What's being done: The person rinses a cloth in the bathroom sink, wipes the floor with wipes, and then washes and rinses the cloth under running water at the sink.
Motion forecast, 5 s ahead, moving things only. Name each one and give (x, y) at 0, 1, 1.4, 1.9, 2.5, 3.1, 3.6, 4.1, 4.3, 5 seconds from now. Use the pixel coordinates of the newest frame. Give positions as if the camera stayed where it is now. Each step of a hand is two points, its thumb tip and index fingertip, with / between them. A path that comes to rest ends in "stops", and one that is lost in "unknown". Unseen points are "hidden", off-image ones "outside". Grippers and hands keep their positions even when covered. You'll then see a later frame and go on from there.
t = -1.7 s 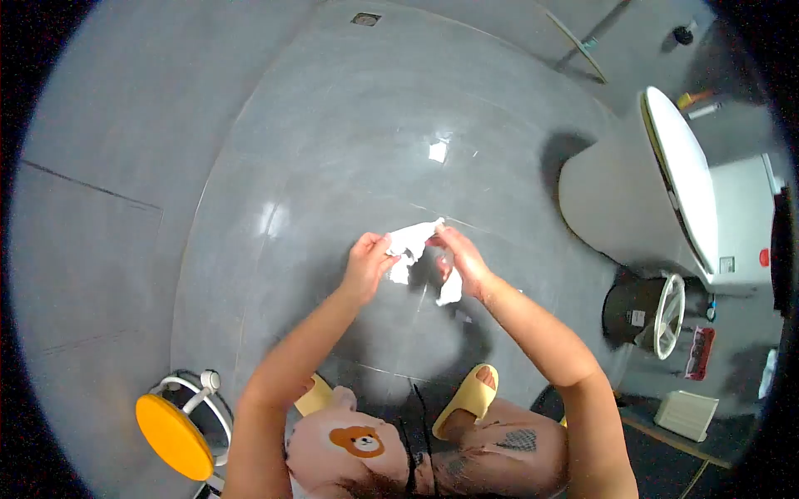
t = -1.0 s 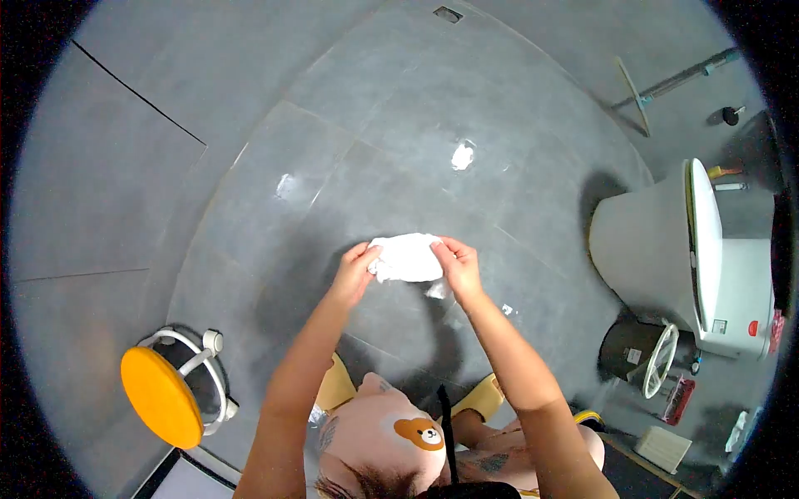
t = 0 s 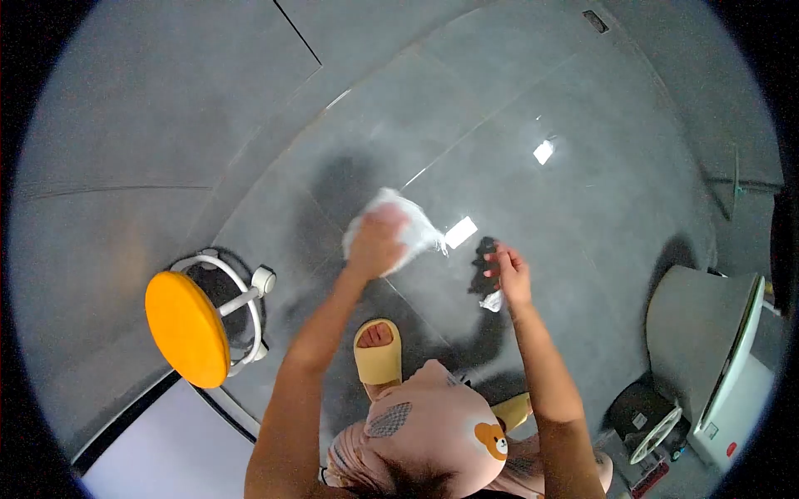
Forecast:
white wet wipe: (392, 231) (430, 238) (442, 126) (394, 142) (544, 134) (503, 9) (587, 138) (579, 218) (615, 127) (565, 56)
white wet wipe: (492, 301) (523, 265) (552, 260) hidden hidden hidden hidden hidden hidden hidden
left hand: (403, 246)/(403, 218) (434, 266)/(452, 255) (463, 136)/(456, 112) (411, 137)/(384, 120) (553, 150)/(543, 121) (518, 18)/outside (589, 161)/(597, 144) (565, 230)/(591, 242) (614, 139)/(627, 128) (580, 55)/(554, 30)
right hand: (501, 249)/(492, 248) (531, 214)/(522, 219) (533, 213)/(526, 218) (608, 185)/(623, 174) (614, 184)/(623, 180) (614, 190)/(621, 184) (620, 201)/(627, 189) (621, 234)/(624, 216) (626, 258)/(634, 243) (639, 199)/(643, 185)

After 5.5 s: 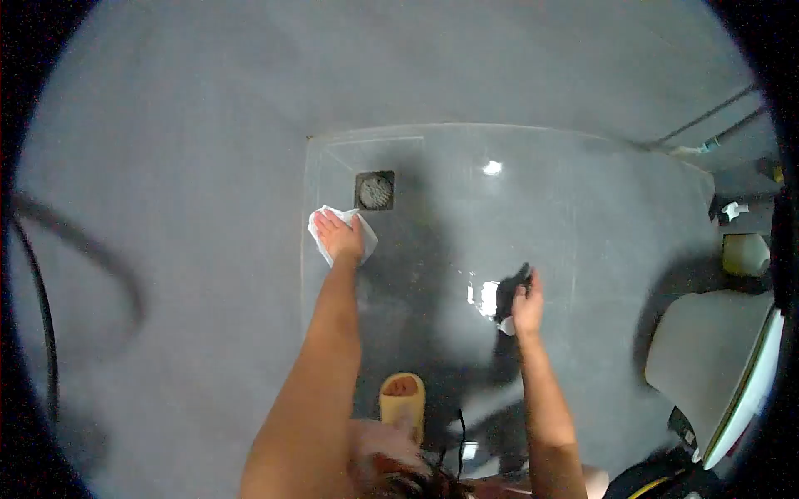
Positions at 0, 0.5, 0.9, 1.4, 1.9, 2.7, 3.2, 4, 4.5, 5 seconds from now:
white wet wipe: (342, 233) (341, 155) (475, 144) (431, 140) (409, 222) (492, 211) (492, 275) (444, 268) (465, 233) (471, 299)
white wet wipe: (507, 326) hidden hidden hidden (523, 340) (515, 367) (511, 363) (501, 363) (500, 365) (503, 369)
left hand: (354, 217)/(323, 209) (374, 141)/(350, 133) (513, 140)/(486, 123) (435, 164)/(444, 143) (425, 257)/(426, 227) (483, 247)/(505, 232) (487, 292)/(497, 267) (431, 253)/(430, 249) (456, 237)/(459, 226) (446, 301)/(470, 296)
right hand: (521, 289)/(533, 270) (524, 280)/(544, 258) (519, 270)/(538, 245) (527, 273)/(544, 245) (529, 302)/(546, 274) (530, 335)/(556, 312) (527, 331)/(548, 310) (520, 330)/(521, 321) (518, 335)/(522, 326) (524, 337)/(528, 329)

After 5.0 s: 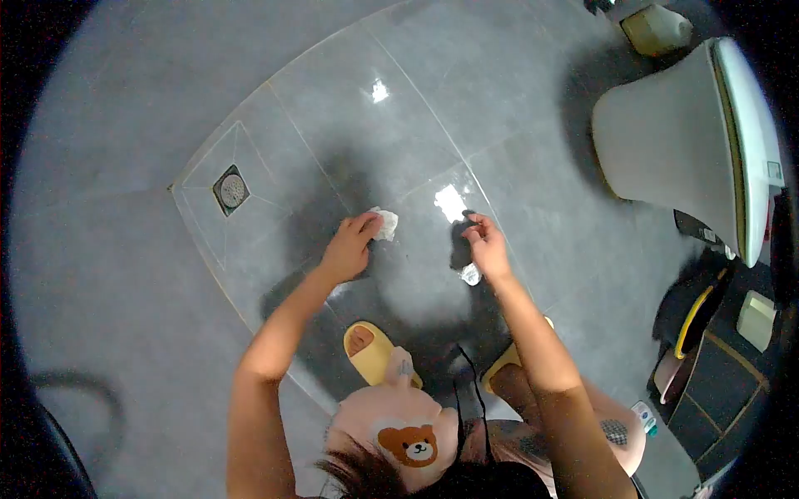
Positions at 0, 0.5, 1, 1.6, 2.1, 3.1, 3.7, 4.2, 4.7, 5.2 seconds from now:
white wet wipe: (383, 225) (425, 236) (437, 245) (347, 226) (334, 232) stops
white wet wipe: (471, 274) (483, 267) (485, 270) (438, 232) (271, 201) (371, 209) (402, 205) (351, 120) (462, 138) (446, 66)
left hand: (362, 243)/(381, 222) (407, 261)/(424, 231) (428, 259)/(440, 244) (336, 224)/(328, 212) (255, 195)/(263, 188) (339, 186)/(356, 195) (373, 217)/(380, 183) (364, 135)/(354, 108) (480, 176)/(489, 150) (475, 90)/(474, 65)
right hand: (470, 229)/(470, 218) (496, 227)/(491, 222) (494, 234)/(494, 224) (451, 228)/(451, 212) (411, 215)/(411, 196) (384, 204)/(387, 188) (431, 191)/(429, 172) (467, 176)/(469, 167) (512, 228)/(510, 220) (516, 249)/(516, 238)

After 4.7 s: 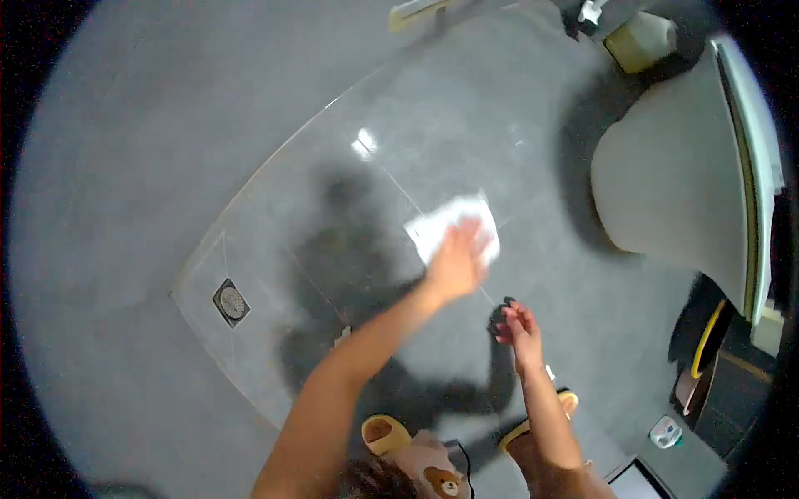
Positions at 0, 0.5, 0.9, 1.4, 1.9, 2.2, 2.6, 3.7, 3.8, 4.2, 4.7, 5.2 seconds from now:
white wet wipe: (343, 334) (343, 334) (343, 334) (343, 334) (470, 337) (557, 351) (577, 382) (624, 380) (624, 392) (628, 416) (619, 417) (619, 427)
white wet wipe: (454, 231) (428, 154) (542, 326) (273, 261) (380, 381) (490, 297) (481, 379) (627, 285) (638, 281) (637, 377) (609, 311) (612, 410)
left hand: (477, 267)/(483, 239) (462, 173)/(458, 146) (542, 344)/(555, 342) (289, 273)/(281, 249) (386, 404)/(405, 393) (499, 320)/(514, 299) (463, 395)/(487, 392) (634, 287)/(639, 265) (642, 290)/(651, 270) (626, 396)/(637, 393) (609, 317)/(619, 299) (607, 413)/(620, 403)
right hand: (512, 315)/(510, 305) (518, 331)/(518, 319) (555, 352)/(555, 342) (376, 349)/(370, 332) (472, 345)/(470, 333) (555, 358)/(556, 346) (575, 385)/(576, 376) (624, 385)/(624, 377) (624, 396)/(624, 389) (625, 420)/(628, 414) (617, 420)/(620, 414) (617, 429)/(620, 424)

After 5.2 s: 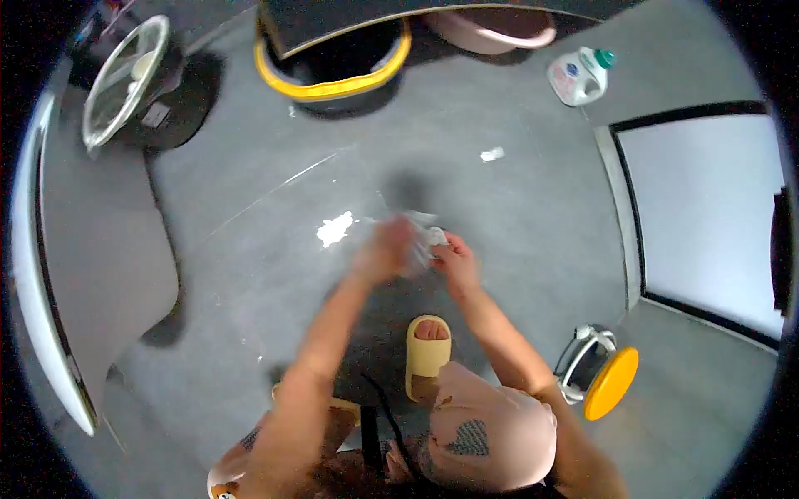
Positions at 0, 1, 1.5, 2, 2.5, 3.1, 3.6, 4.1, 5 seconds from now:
white wet wipe: (436, 238) (470, 185) (338, 231) (106, 265) hidden hidden hidden hidden hidden
white wet wipe: (402, 242) (257, 207) hidden hidden hidden hidden hidden hidden hidden
left hand: (398, 256)/(398, 223) (280, 209)/(249, 197) (340, 253)/(340, 243) (117, 285)/(121, 266) unknown
right hand: (436, 246)/(434, 233) (468, 193)/(475, 184) (346, 238)/(345, 229) (124, 272)/(140, 241) unknown

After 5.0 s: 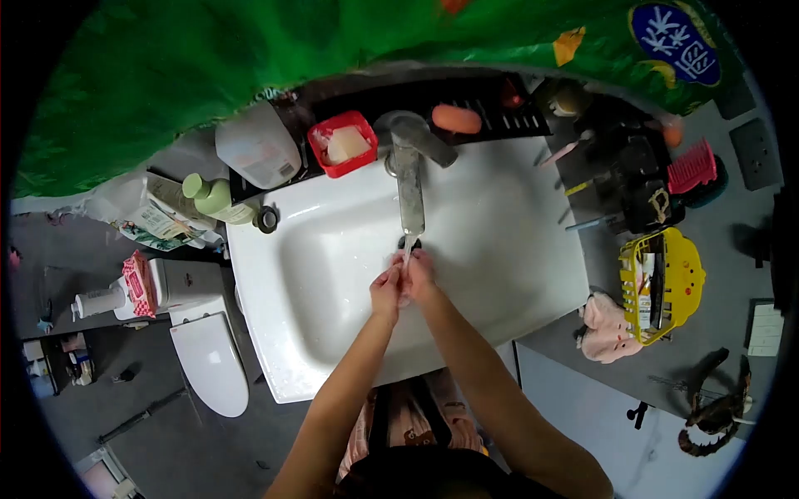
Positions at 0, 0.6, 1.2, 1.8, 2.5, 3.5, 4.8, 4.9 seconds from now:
pink cloth: (403, 277) (398, 281) (415, 268) (433, 231) (488, 274) (378, 343) (281, 252) (279, 267)
left hand: (395, 267)/(400, 268) (386, 271)/(387, 279) (407, 277)/(406, 267) (464, 240)/(452, 230) (518, 298)/(516, 286) (390, 387)/(394, 371) (289, 279)/(284, 275) (285, 295)/(282, 293)
right hand: (404, 256)/(403, 256) (403, 259)/(396, 263) (431, 263)/(430, 257) (498, 268)/(499, 258) (516, 274)/(518, 263) (421, 317)/(420, 307) (346, 283)/(344, 257) (319, 271)/(320, 242)

